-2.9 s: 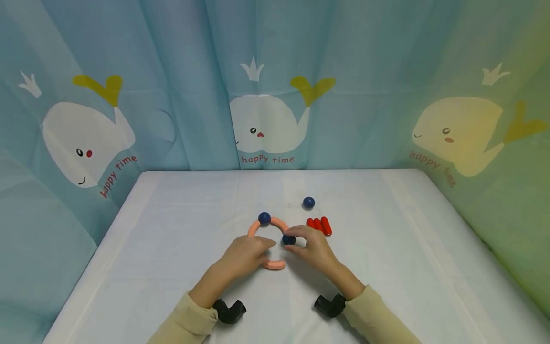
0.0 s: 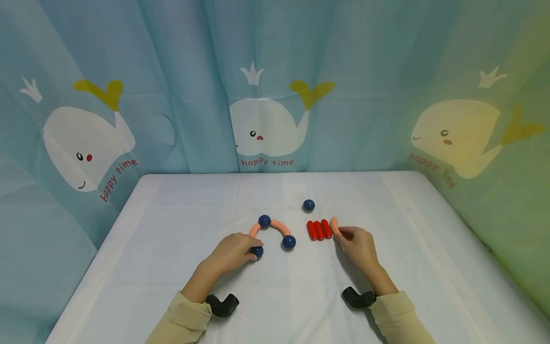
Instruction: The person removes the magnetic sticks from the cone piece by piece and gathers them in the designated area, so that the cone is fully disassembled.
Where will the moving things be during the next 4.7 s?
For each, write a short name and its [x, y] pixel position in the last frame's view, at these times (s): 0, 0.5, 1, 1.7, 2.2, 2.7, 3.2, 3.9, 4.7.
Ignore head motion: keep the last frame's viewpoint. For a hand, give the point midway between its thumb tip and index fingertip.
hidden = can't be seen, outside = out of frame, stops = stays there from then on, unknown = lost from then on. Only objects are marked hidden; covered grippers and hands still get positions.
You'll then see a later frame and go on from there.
curved pink magnetic stick: [253, 231] [253, 231] [255, 234] [259, 244] [263, 255] stops
dark blue magnetic ball: [257, 251] [257, 252] [265, 255] [279, 262] [279, 264] [295, 247] [316, 217] [325, 203] [321, 205]
dark blue magnetic ball: [265, 221] [265, 221] [263, 223] [260, 234] stops
left hand: [270, 253] [271, 254] [280, 256] [290, 264] [280, 262] stops
right hand: [347, 232] [348, 228] [321, 234] [297, 254] [287, 265] [304, 247] [325, 218] [333, 204] [331, 204]

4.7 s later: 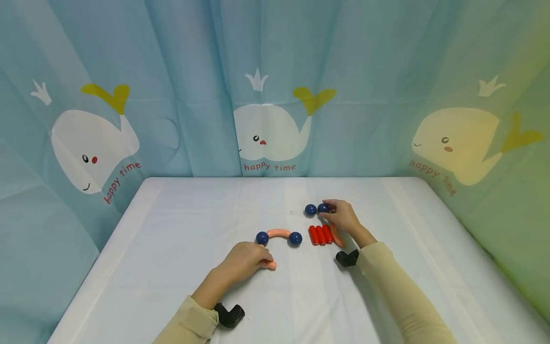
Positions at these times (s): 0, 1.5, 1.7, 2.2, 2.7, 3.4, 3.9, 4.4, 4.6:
curved pink magnetic stick: [266, 261] [274, 265] [277, 267] [275, 268] [273, 266] [307, 255] [342, 232] stops
dark blue magnetic ball: [262, 238] [262, 243] [263, 246] [264, 248] stops
left hand: [283, 265] [290, 269] [292, 271] [286, 256] [278, 249] stops
right hand: [332, 209] [306, 244] [301, 251] [293, 269] [287, 272] [320, 260] [354, 238] [359, 233] [358, 234]

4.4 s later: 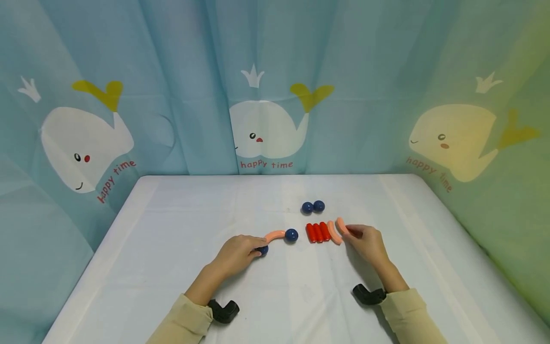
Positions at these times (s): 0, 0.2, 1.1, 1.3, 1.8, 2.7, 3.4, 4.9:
curved pink magnetic stick: [274, 235] [274, 235] [274, 237] [275, 239] [274, 247] [276, 251] [268, 256] [269, 255]
dark blue magnetic ball: [262, 250] [262, 250] [265, 254] [269, 259] [281, 268] [280, 271] [291, 267] [332, 205]
dark blue magnetic ball: [291, 235] [291, 235] [291, 234] [290, 234] [286, 235] [286, 237] [266, 237] [267, 236]
left hand: [275, 249] [275, 249] [279, 255] [282, 263] [294, 271] [288, 262] [282, 265] [284, 266]
right hand: [356, 231] [355, 231] [342, 231] [327, 241] [301, 264] [289, 273] [302, 268] [342, 206]

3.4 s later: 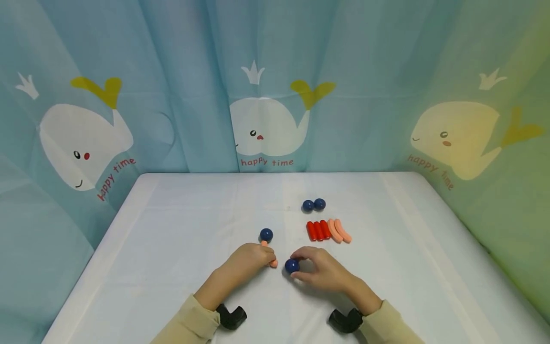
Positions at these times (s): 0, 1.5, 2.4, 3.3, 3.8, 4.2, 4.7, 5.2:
curved pink magnetic stick: [268, 254] [269, 254] [270, 255] [273, 261] [273, 260] [278, 260] [317, 238] [347, 222]
dark blue magnetic ball: [291, 266] [333, 204] stops
dark blue magnetic ball: [266, 235] [267, 235] [264, 236] [266, 241] [266, 240] [264, 237] [277, 222] [285, 212]
left hand: [282, 263] [285, 264] [286, 264] [284, 237] [279, 237] [277, 234] [290, 220] [298, 210]
right hand: [303, 267] [343, 204] [349, 205] [296, 254] [286, 264] [292, 264] [331, 245] [358, 227]

